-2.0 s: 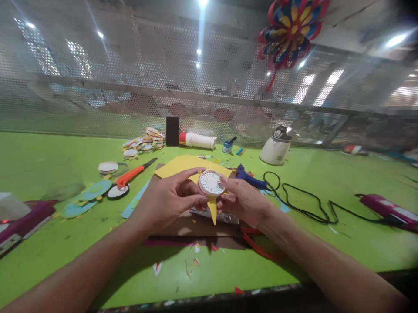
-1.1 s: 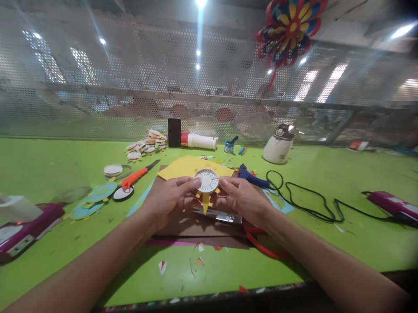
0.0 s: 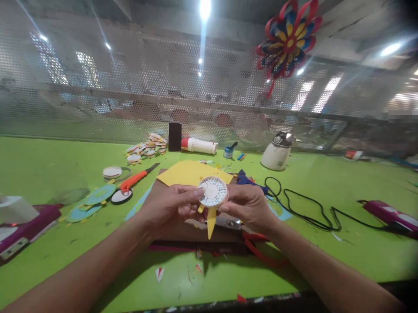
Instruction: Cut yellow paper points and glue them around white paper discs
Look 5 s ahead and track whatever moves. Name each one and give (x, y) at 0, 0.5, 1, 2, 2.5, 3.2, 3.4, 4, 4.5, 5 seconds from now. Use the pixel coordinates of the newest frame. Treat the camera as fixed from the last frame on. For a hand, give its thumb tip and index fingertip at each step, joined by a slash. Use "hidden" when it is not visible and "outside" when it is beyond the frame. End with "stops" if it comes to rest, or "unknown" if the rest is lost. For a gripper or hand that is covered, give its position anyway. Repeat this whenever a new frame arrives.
white paper disc with yellow points: (213, 192) (206, 186) (212, 195) (213, 198) (219, 207) (221, 207) (219, 201) (204, 179) (204, 181) (206, 183)
left hand: (208, 193)/(217, 199) (202, 185)/(209, 191) (207, 195)/(210, 200) (208, 200)/(209, 201) (214, 212)/(214, 211) (213, 212)/(216, 209) (213, 209)/(213, 205) (200, 183)/(203, 185) (199, 181)/(204, 186) (203, 184)/(206, 187)
right hand: (219, 209)/(214, 206) (223, 197)/(218, 197) (220, 181)/(223, 204) (230, 173)/(222, 187) (223, 190)/(222, 193) (236, 177)/(223, 187) (238, 169)/(223, 182) (211, 201)/(211, 201) (210, 198)/(209, 201) (208, 199)/(209, 205)

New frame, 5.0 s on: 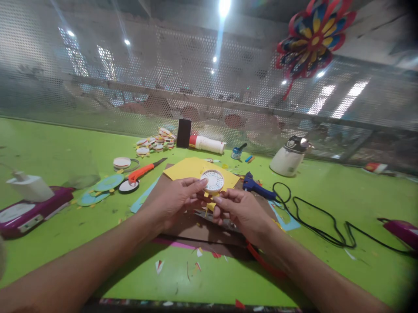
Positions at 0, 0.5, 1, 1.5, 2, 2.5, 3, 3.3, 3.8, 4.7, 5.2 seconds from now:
white paper disc with yellow points: (212, 182) (211, 182) (210, 180) (211, 180) (212, 180) (211, 182) (209, 182) (215, 188) (218, 187) stops
left hand: (209, 182)/(212, 186) (208, 181)/(207, 187) (206, 179)/(212, 181) (205, 179)/(212, 181) (206, 179)/(213, 183) (205, 179)/(210, 182) (205, 179)/(207, 183) (213, 189)/(208, 187) (214, 197)/(211, 189) (212, 198)/(212, 187) (209, 197)/(213, 185)
right hand: (213, 198)/(214, 204) (211, 200)/(213, 209) (213, 198)/(212, 212) (213, 199)/(213, 213) (213, 198)/(213, 215) (210, 201)/(213, 216) (223, 186)/(225, 202) (224, 183)/(220, 187) (226, 193)/(219, 180) (232, 201)/(224, 181) (238, 201)/(229, 180)

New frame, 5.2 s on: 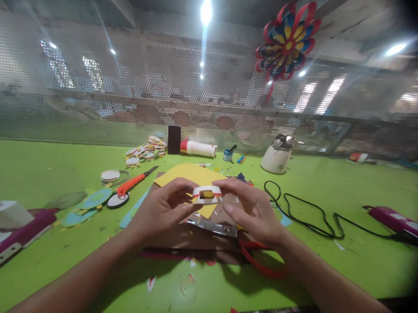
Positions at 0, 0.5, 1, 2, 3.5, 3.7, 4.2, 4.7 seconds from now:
white paper disc with yellow points: (207, 195) (207, 197) (207, 195) (215, 214) (209, 202) (209, 204) (209, 205) (206, 209)
left hand: (197, 205)/(199, 193) (197, 205)/(201, 195) (198, 206)/(198, 195) (206, 218)/(206, 211) (200, 214)/(205, 193) (200, 210)/(208, 199) (201, 211)/(207, 205) (201, 205)/(204, 202)
right hand: (225, 206)/(214, 186) (226, 209)/(216, 192) (225, 203)/(214, 187) (220, 197)/(222, 203) (214, 210)/(214, 201) (214, 211)/(214, 204) (214, 212)/(214, 207) (211, 213)/(209, 210)

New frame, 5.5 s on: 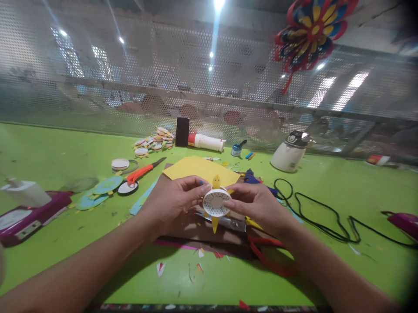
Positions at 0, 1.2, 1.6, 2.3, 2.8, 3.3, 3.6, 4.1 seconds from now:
white paper disc with yellow points: (216, 203) (215, 202) (218, 204) (218, 205) (205, 184) (208, 188) stops
left hand: (211, 187)/(210, 191) (221, 197)/(218, 197) (222, 201)/(220, 200) (219, 199)/(219, 199) (203, 181)/(202, 183) (207, 184)/(206, 184) stops
right hand: (223, 205)/(220, 202) (221, 205)/(217, 199) (226, 193)/(222, 204) (225, 192)/(223, 204) (217, 193)/(216, 207) (210, 204)/(212, 217) (208, 210)/(212, 221) (208, 209)/(214, 220)

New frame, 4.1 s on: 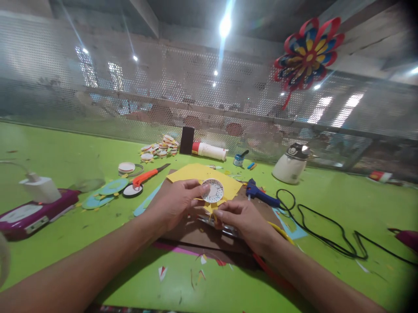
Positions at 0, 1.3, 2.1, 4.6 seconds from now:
white paper disc with yellow points: (212, 191) (213, 191) (197, 183) hidden
left hand: (214, 188)/(212, 188) (215, 187)/(212, 190) (198, 178)/(193, 177) (159, 118)/(156, 117)
right hand: (213, 212)/(217, 224) (213, 213)/(218, 226) (216, 212)/(220, 223) (226, 195)/(224, 206)

